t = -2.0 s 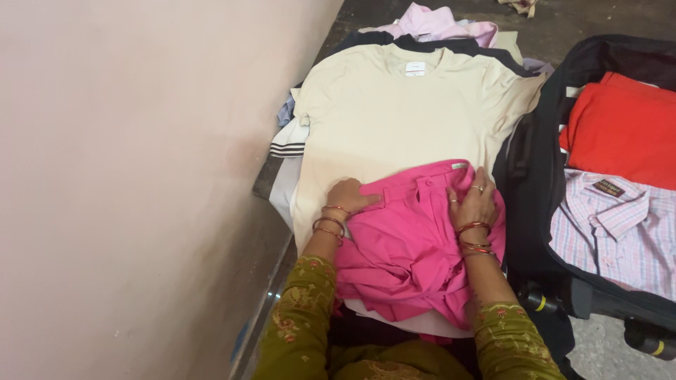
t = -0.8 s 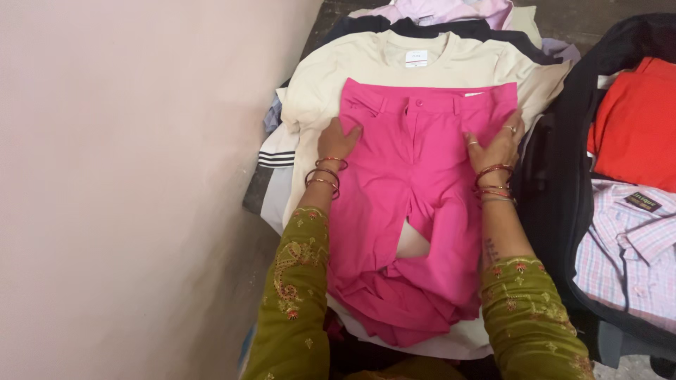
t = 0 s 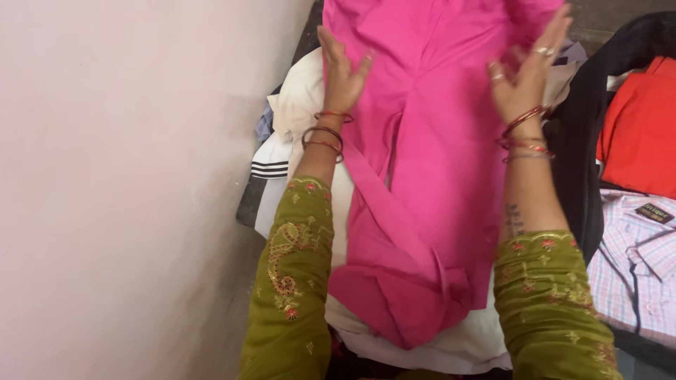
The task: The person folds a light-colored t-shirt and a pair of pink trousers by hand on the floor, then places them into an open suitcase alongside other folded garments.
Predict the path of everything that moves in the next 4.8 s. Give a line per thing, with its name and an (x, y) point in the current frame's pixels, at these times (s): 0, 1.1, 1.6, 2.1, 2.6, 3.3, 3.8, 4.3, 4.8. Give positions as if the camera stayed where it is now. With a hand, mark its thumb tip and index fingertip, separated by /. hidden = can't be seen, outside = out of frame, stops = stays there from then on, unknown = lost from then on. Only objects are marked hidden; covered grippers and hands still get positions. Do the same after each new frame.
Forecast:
pink trousers: (425, 137) (416, 173) (417, 206) (415, 205) (408, 193) (416, 207) (418, 222) (422, 197) (416, 190)
left hand: (376, 56)/(324, 23) (354, 252)/(354, 213) (383, 304)/(386, 296) (371, 293)/(378, 272) (412, 345)/(410, 318) (436, 327)/(424, 288) (427, 351)/(409, 346) (398, 257)/(375, 221) (389, 229)/(365, 208)
right hand: (494, 63)/(562, 12) (439, 244)/(455, 207) (440, 314)/(456, 265) (452, 312)/(474, 277) (446, 347)/(454, 306) (516, 305)/(499, 284) (548, 328)/(483, 301) (487, 322)/(495, 301) (465, 205)/(535, 167)

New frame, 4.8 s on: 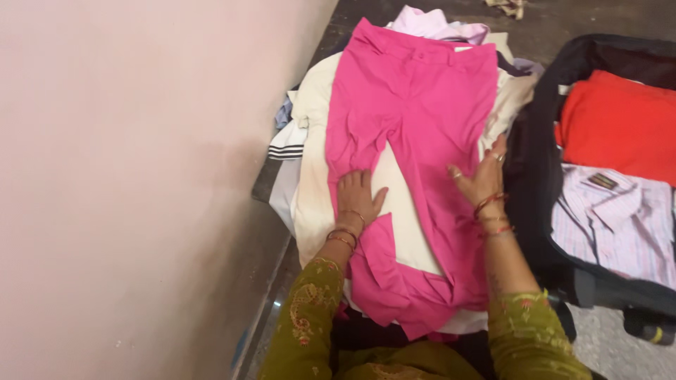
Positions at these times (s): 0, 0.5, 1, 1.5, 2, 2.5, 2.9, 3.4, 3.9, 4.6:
pink trousers: (410, 153) (409, 163) (410, 158) (428, 108) (419, 136) (420, 135) (421, 157) (423, 153) stops
left hand: (386, 188)/(366, 172) (363, 112)/(339, 101) (364, 71)/(362, 67) (406, 76)/(379, 41) (350, 187)/(359, 164) (352, 204)/(353, 179) (386, 244)/(389, 236) (334, 270)/(337, 248) (379, 225)/(376, 212) (394, 239)/(378, 213)
right hand: (449, 166)/(503, 131) (464, 123)/(515, 97) (472, 78)/(475, 71) (459, 63)/(497, 35) (422, 186)/(434, 159) (426, 230)/(439, 200) (426, 233)/(438, 206) (428, 232)/(442, 206) (433, 235)/(445, 210) (433, 244)/(438, 217)

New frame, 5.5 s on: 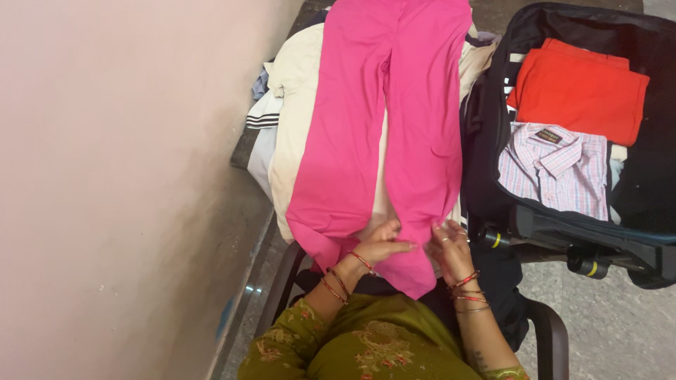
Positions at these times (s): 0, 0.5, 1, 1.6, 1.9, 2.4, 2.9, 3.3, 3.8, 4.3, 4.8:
left hand: (413, 241)/(414, 224) (390, 215)/(390, 204) (390, 198)/(379, 175) (387, 222)/(381, 207) (329, 190)/(315, 180) (312, 206)/(305, 203) (309, 156)/(306, 134) (295, 164)/(292, 149) (294, 154)/(290, 145) (296, 213)/(285, 212) (359, 191)/(349, 163)
right hand: (438, 225)/(445, 218) (448, 224)/(448, 218) (465, 206)/(468, 197) (423, 206)/(460, 167) (401, 224)/(416, 188) (368, 216)/(380, 208) (393, 155)/(394, 156) (388, 180)/(387, 179) (387, 194)/(392, 163) (363, 246)/(354, 213) (408, 180)/(428, 156)

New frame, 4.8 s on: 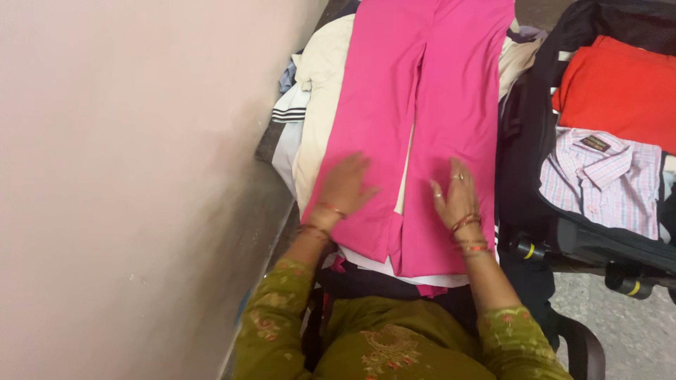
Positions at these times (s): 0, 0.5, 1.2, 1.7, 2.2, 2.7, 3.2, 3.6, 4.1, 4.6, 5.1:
left hand: (378, 189)/(369, 159) (412, 202)/(398, 175) (417, 175)/(408, 137) (416, 177)/(406, 137) (419, 179)/(410, 135) (418, 181)/(410, 136) (421, 177)/(405, 126) (420, 175)/(401, 126) (421, 176)/(404, 127) (417, 175)/(396, 126) (416, 161)/(403, 133)
right hand: (430, 180)/(453, 155) (422, 190)/(440, 164) (445, 119)/(470, 98) (466, 57)/(490, 42) (459, 38)/(466, 29) (447, 41)/(450, 42) (397, 53)/(410, 32) (434, 48)/(457, 31) (411, 68)/(429, 49) (442, 75)/(466, 56) (429, 157)/(446, 134)

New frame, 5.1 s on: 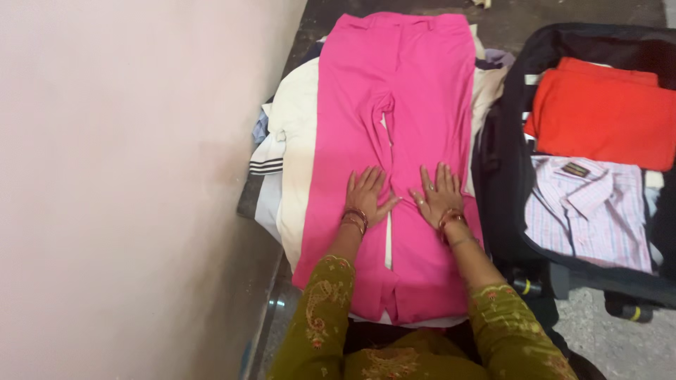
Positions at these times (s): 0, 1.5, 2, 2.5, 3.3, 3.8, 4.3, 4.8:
pink trousers: (396, 148) (396, 148) (396, 148) (396, 148) (396, 148) (386, 157) (388, 147) (386, 147)
left hand: (398, 197)/(383, 168) (377, 223)/(366, 215) (358, 197)/(331, 177) (400, 227)/(374, 194) (386, 326)/(372, 256) (382, 317)/(384, 275) (398, 289)/(394, 261) (398, 278)/(397, 270)
right hand: (412, 190)/(426, 163) (405, 240)/(416, 207) (410, 240)/(418, 207) (401, 233)/(413, 201) (407, 325)/(407, 256) (426, 325)/(403, 265) (427, 330)/(411, 261) (420, 310)/(412, 257)

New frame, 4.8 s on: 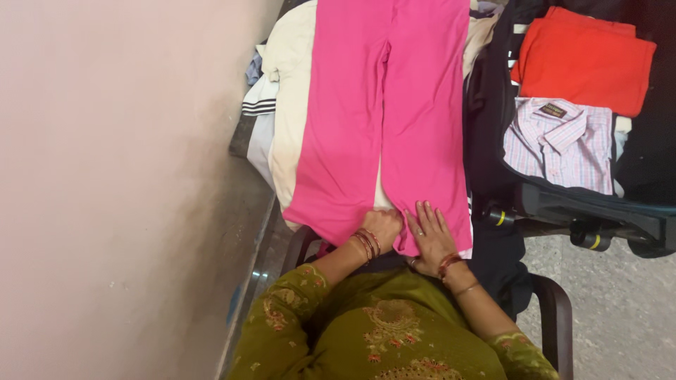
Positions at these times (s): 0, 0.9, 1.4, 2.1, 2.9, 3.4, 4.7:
left hand: (393, 232)/(392, 225) (424, 244)/(426, 191) (402, 197)/(392, 156) (367, 159)/(359, 156) (390, 142)/(360, 106) (414, 170)/(398, 134) (479, 147)/(454, 116)
right hand: (413, 260)/(408, 207) (440, 259)/(429, 222) (449, 236)/(471, 232) (412, 170)/(428, 141) (412, 173)/(427, 147) (414, 171)/(437, 143) (589, 128)/(608, 104)

